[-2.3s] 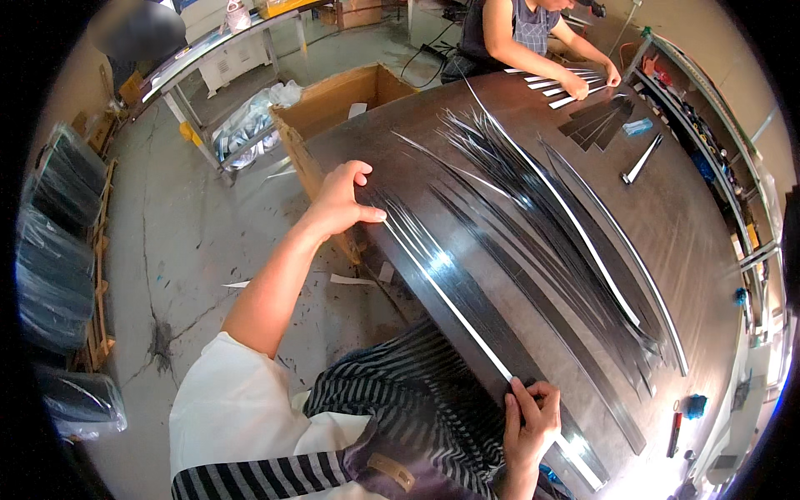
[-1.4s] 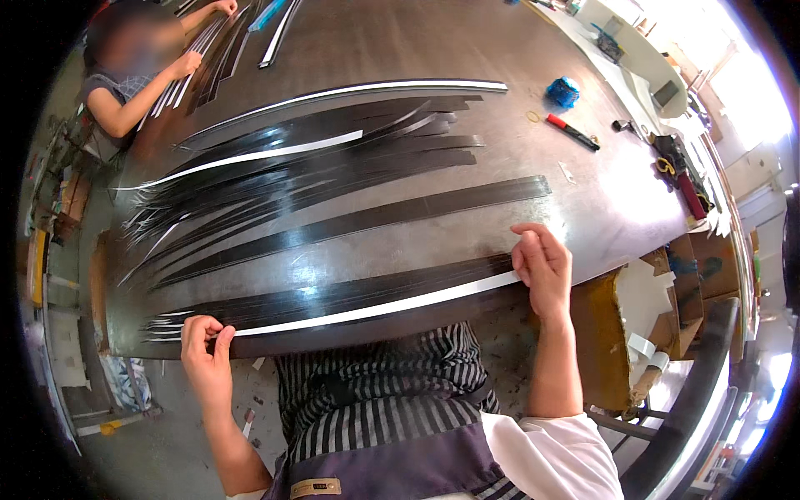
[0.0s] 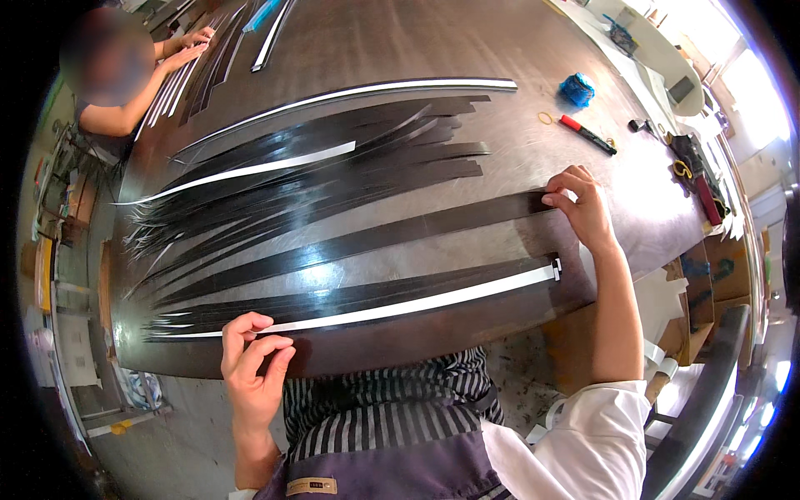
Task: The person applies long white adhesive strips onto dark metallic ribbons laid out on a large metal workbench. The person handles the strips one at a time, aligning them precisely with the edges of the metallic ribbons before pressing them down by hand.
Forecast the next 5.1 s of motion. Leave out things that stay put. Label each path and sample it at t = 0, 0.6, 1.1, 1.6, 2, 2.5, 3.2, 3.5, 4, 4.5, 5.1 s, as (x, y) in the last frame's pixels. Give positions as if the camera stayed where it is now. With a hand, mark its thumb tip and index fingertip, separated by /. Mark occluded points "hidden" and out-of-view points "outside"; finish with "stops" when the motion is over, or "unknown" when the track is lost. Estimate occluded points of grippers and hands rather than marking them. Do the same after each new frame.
dark metallic ribbon: (356, 242) (361, 294) (324, 316) (332, 329) stops
white tapered adhesive strip: (238, 172) (238, 172) (238, 172) (238, 172) (237, 172) (260, 226) (360, 322) (369, 324) (377, 327) (344, 330) (313, 330)
left hand: (293, 351)/(284, 344) (199, 304)/(229, 263) (188, 316)/(144, 320) (238, 339)/(219, 327) (253, 338)/(251, 328) (260, 346)/(247, 313) (218, 343)/(223, 337) (248, 337)/(248, 336) (256, 338)/(253, 339) (268, 338)/(259, 334) (275, 337)/(265, 332)
right hand: (547, 199)/(548, 188) (664, 249)/(663, 227) (554, 277)/(555, 266) (537, 243)/(533, 231) (366, 149)/(359, 134) (386, 215)/(375, 207) (574, 288)/(571, 279) (552, 285)/(559, 275) (552, 282)/(562, 280) (559, 281)/(566, 276) (564, 277)/(576, 279)

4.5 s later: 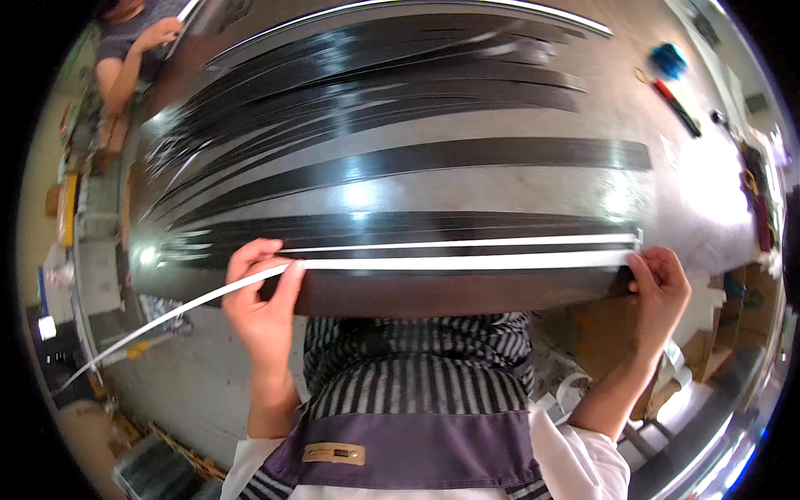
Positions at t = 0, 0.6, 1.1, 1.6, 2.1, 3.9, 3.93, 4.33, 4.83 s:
white tapered adhesive strip: (388, 264) (339, 263) (319, 260) (261, 259) (258, 257) (428, 263) stops
dark metallic ribbon: (388, 161) (388, 161) (388, 161) (388, 161) (388, 161) (415, 153) (413, 156) (410, 161) (438, 155)
left hand: (297, 267)/(286, 262) (306, 266)/(295, 260) (313, 263)/(301, 259) (202, 261)/(199, 258) (201, 258)/(196, 258) (301, 254)/(297, 227) (300, 249)/(295, 221) (289, 205)/(282, 171) (260, 213)/(258, 179)
right hand: (633, 256)/(641, 253) (637, 254)/(648, 259) (452, 287)/(428, 256) (406, 292)/(387, 261) (413, 283)/(397, 256) (638, 160)/(635, 138) (636, 161)/(633, 140) (633, 159)/(635, 150) (688, 166)/(687, 142)

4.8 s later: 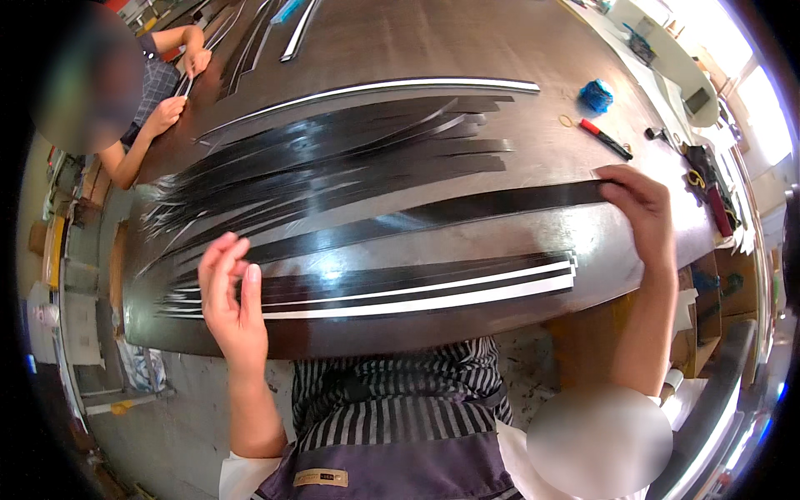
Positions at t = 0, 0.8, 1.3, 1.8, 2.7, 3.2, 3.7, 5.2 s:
dark metallic ribbon: (400, 221) (364, 300) (378, 310) stops
white tapered adhesive strip: hidden hidden (302, 165) (273, 185) (389, 304) (396, 312) (401, 314) (297, 316)
left hand: (257, 273)/(254, 246) (205, 311)/(158, 317) (287, 320)/(274, 308) (283, 318)/(276, 307) (224, 315)/(238, 303) (260, 318)/(258, 319) (262, 321)/(260, 321) (294, 318)/(283, 314)
right hand: (604, 189)/(600, 169) (561, 284)/(565, 270) (534, 197)/(527, 181) (460, 107)/(455, 101) (596, 287)/(592, 277) (567, 287)/(574, 278) (567, 287)/(576, 281) (386, 335)/(365, 311)

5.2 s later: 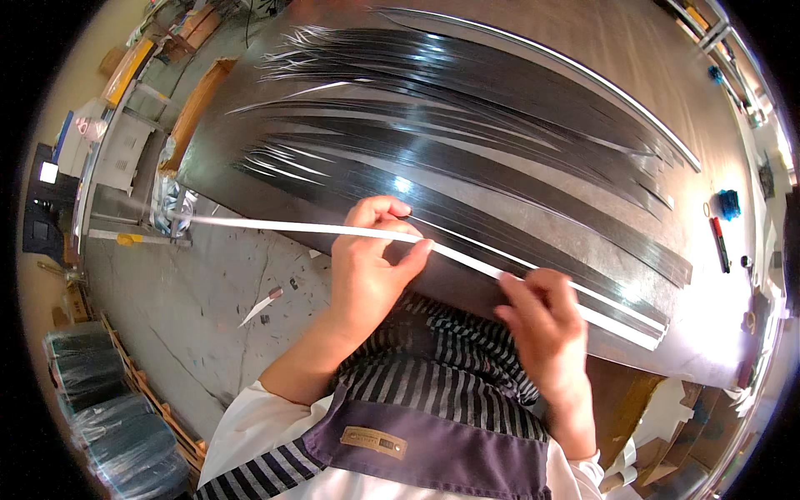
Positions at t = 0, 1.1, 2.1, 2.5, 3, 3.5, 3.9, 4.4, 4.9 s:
white tapered adhesive strip: (425, 244) (361, 215) (448, 256) (524, 289) (524, 289) hidden hidden hidden hidden
dark metallic ribbon: (456, 164) (456, 164) (456, 164) (456, 164) (559, 199) (502, 273) (494, 272) (477, 272) (477, 272)
white tapered adhesive strip: hidden hidden hidden (548, 122) (548, 122) (548, 122) (548, 122) (548, 122) (558, 156)
left hand: (425, 245)/(416, 236) (290, 188)/(280, 180) (357, 212)/(350, 203) (424, 260)/(424, 244) (474, 293)/(480, 265) (261, 163)/(269, 145) (299, 187)/(242, 168) (399, 226)/(372, 192) (432, 270)/(439, 246)
right hand: (513, 311)/(516, 280) (481, 297)/(480, 265) (497, 303)/(500, 278) (671, 283)/(682, 264) (687, 299)/(691, 287) (649, 353)/(658, 347) (641, 343)/(648, 338) (661, 208)/(663, 190) (664, 308)/(667, 292)

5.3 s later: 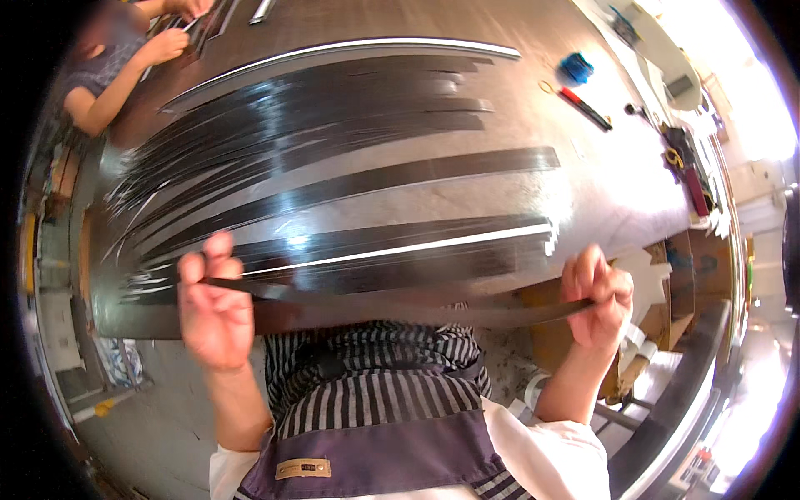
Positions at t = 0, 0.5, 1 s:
white tapered adhesive strip: (350, 306) (311, 256) (298, 300)
left hand: (191, 291)/(192, 269) (178, 304)/(187, 280) (156, 342)/(164, 320)
right hand: (605, 300)/(594, 288) (557, 256)/(555, 246) (416, 285)/(364, 257)

